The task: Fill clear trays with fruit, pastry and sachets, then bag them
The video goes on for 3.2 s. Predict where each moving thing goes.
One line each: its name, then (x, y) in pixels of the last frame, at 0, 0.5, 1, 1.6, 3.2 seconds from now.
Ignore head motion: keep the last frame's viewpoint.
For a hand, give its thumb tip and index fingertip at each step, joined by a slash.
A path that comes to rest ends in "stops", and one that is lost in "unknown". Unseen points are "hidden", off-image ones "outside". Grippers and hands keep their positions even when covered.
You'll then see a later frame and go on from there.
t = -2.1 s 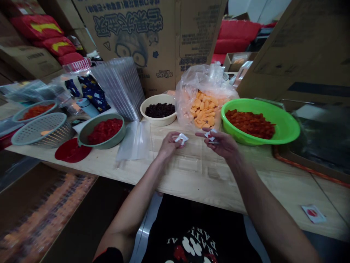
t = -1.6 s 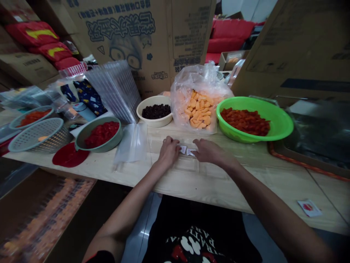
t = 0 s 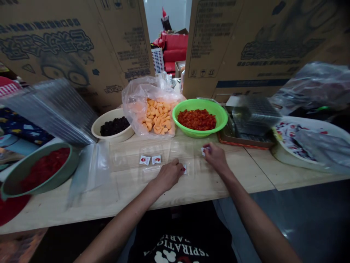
white sachet with red logo: (185, 169) (184, 174) (173, 162) hidden (170, 157)
left hand: (183, 171)/(181, 172) (182, 175)/(181, 174) (171, 160)/(173, 159) (185, 171)/(182, 157) (145, 169)/(148, 160)

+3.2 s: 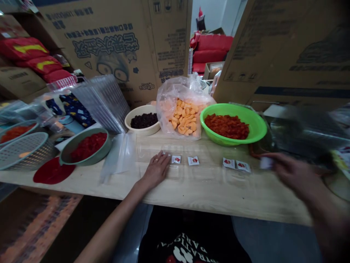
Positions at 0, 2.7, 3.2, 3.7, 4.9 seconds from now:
left hand: (167, 166)/(171, 158) (151, 129)/(154, 122) (152, 129)/(153, 125) (147, 125)/(146, 122) unknown

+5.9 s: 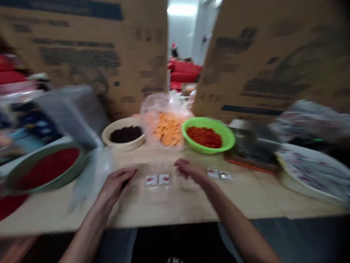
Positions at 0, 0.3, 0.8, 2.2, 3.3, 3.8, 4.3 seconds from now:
dark dried fruit piece: hidden (142, 174) (147, 171) (154, 171) stops
dark dried fruit piece: hidden (177, 167) (156, 171) (160, 171) stops
dark dried fruit piece: hidden hidden hidden (159, 170) (192, 160) (190, 164) hidden
left hand: (140, 167)/(138, 168) (141, 173)/(142, 172) (145, 173)/(149, 171) (147, 164)/(148, 165) (178, 162)/(180, 162) (183, 165)/(184, 165) (197, 165)/(198, 166)
right hand: (176, 162)/(176, 168) (177, 168)/(176, 165) (159, 171)/(154, 170) (164, 167)/(162, 168) (193, 158)/(190, 158) (197, 168)/(189, 165) (195, 168)/(192, 165)

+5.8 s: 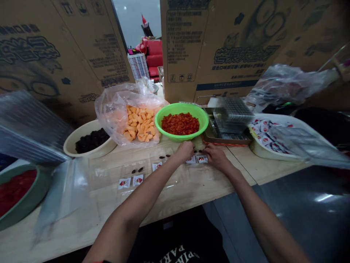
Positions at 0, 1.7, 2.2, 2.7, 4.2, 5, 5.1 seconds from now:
handful of orange-red dried fruit: hidden hidden hidden (190, 121) (134, 163) stops
right hand: (208, 154)/(202, 155) (179, 133)/(177, 128) unknown

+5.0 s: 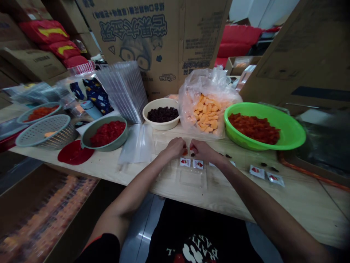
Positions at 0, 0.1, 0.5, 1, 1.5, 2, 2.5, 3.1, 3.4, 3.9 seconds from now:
handful of orange-red dried fruit: (193, 149) (193, 148) (199, 149) (193, 150) (205, 148) (219, 147) (216, 150) (237, 148) hidden hidden
left hand: (185, 149)/(185, 149) (184, 147)/(185, 147) (180, 151)/(181, 151) (182, 152)/(185, 153) (189, 146)/(193, 146) (192, 146)/(195, 146) (201, 145)/(202, 146) (212, 142)/(210, 143) (210, 147)/(208, 149) (210, 147)/(211, 146)
right hand: (196, 150)/(191, 149) (196, 153)/(190, 150) (200, 148)/(192, 146) (198, 152)/(191, 150) (205, 147)/(200, 146) (214, 144)/(213, 147) (215, 149)/(212, 151) (231, 140)/(228, 148) (228, 159)/(223, 160) (230, 160)/(225, 159)

